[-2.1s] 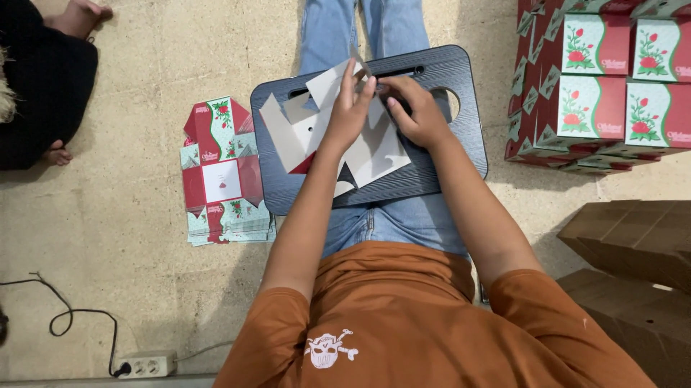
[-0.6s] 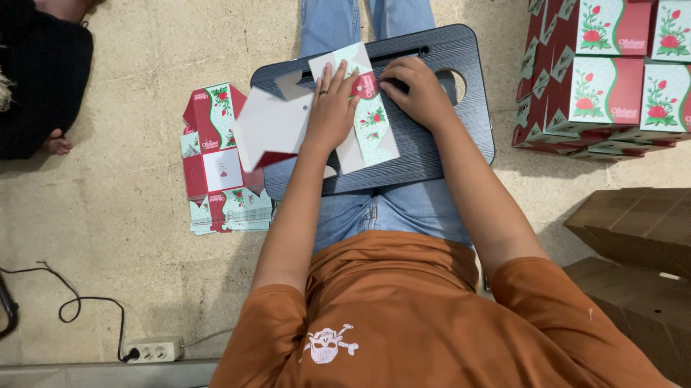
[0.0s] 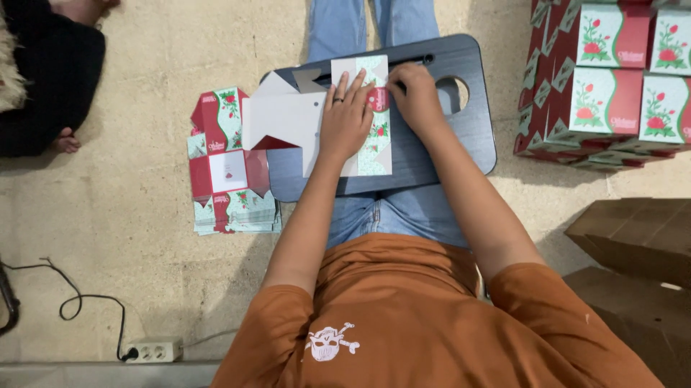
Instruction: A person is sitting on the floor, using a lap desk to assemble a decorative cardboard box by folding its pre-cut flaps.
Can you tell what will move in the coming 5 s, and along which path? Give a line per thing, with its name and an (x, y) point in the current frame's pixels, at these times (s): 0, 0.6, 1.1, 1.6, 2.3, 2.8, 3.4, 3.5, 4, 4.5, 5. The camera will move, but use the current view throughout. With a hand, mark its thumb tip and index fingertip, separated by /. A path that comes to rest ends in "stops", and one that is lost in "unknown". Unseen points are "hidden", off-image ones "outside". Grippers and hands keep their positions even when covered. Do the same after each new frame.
right hand: (389, 84)/(389, 85) (390, 85)/(391, 85) (388, 104)/(388, 102) (391, 87)/(391, 86) (390, 85)/(392, 85) (389, 105)/(392, 109) (390, 95)/(395, 96) (388, 106)/(395, 108) (392, 141)/(397, 142) (387, 126)/(393, 124) (384, 86)/(387, 84)

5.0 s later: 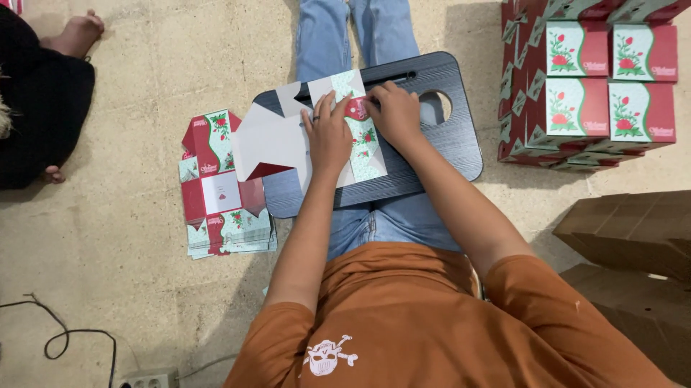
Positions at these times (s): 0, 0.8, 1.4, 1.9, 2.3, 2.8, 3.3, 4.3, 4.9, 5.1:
red and mint floral cardboard box blank with white inside: (315, 133) (313, 136) (329, 132) (344, 116) (346, 114) (329, 113) (331, 116) (326, 129) stops
left hand: (340, 120)/(349, 97) (322, 115)/(322, 93) (352, 122)/(360, 120) (337, 131)/(345, 123) (386, 170)/(367, 130) (365, 128)/(364, 134) (347, 122)/(351, 135) (348, 139)/(349, 126) (361, 140)/(351, 118) (360, 138)/(351, 116)
right hand: (367, 103)/(370, 101) (332, 143)/(353, 100) (388, 120)/(387, 102) (410, 96)/(406, 82) (444, 64)/(438, 55) (438, 76)/(427, 68) (406, 93)/(416, 79) (390, 103)/(390, 93) (384, 100)/(399, 98) (381, 101)/(401, 97)

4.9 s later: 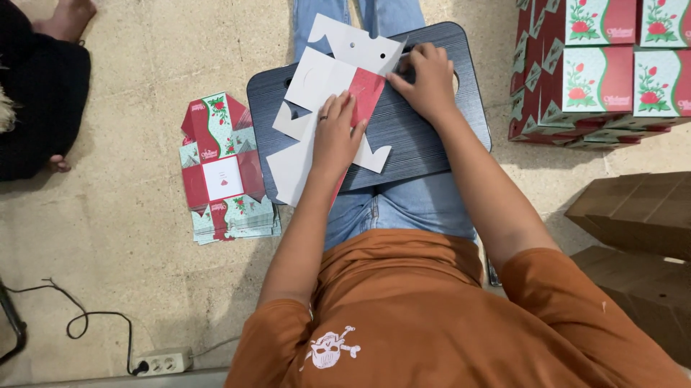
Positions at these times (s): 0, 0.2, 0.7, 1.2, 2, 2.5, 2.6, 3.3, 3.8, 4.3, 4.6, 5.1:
red and mint floral cardboard box blank with white inside: (329, 106) (328, 104) (328, 103) (327, 102) (328, 102) (328, 102) (328, 102) (334, 102) (336, 106) (346, 95) stops
left hand: (364, 120)/(353, 97) (362, 118)/(353, 94) (356, 116)/(353, 95) (357, 115)/(354, 93) (356, 114)/(355, 94) (355, 115)/(355, 95) (356, 115)/(356, 94) (355, 111)/(355, 90) (358, 103)/(347, 81) (362, 107)/(355, 75) (357, 110)/(358, 79) (357, 114)/(364, 92)
right hand: (388, 76)/(404, 73) (384, 77)/(406, 72) (380, 81)/(401, 78) (371, 110)/(394, 90) (378, 94)/(394, 99) (384, 74)/(396, 85) (384, 76)/(397, 87) (367, 124)/(380, 128) (378, 126)/(376, 119) (377, 126)/(367, 116) (385, 109)/(370, 99) (379, 94)/(381, 87)

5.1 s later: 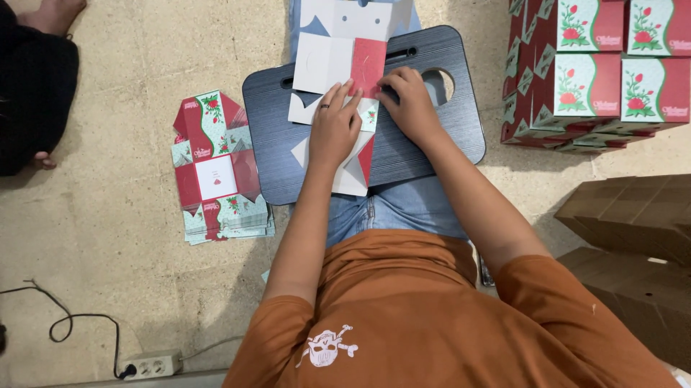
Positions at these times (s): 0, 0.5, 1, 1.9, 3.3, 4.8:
red and mint floral cardboard box blank with white inside: (339, 92) (337, 96) (336, 96) (327, 96) (341, 102) (311, 103)
stack of flat floral box blanks: (217, 172) (217, 172) (217, 172) (217, 172) (219, 188) (215, 183)
left hand: (354, 112)/(362, 90) (354, 112)/(361, 91) (352, 111)/(359, 90) (290, 113)/(282, 93) (191, 192)/(172, 185) (289, 134)/(278, 127)
right hand: (376, 93)/(379, 85) (372, 112)/(368, 99) (370, 134)/(372, 107) (361, 132)/(362, 80) (392, 100)/(377, 75) (467, 46)/(451, 29)

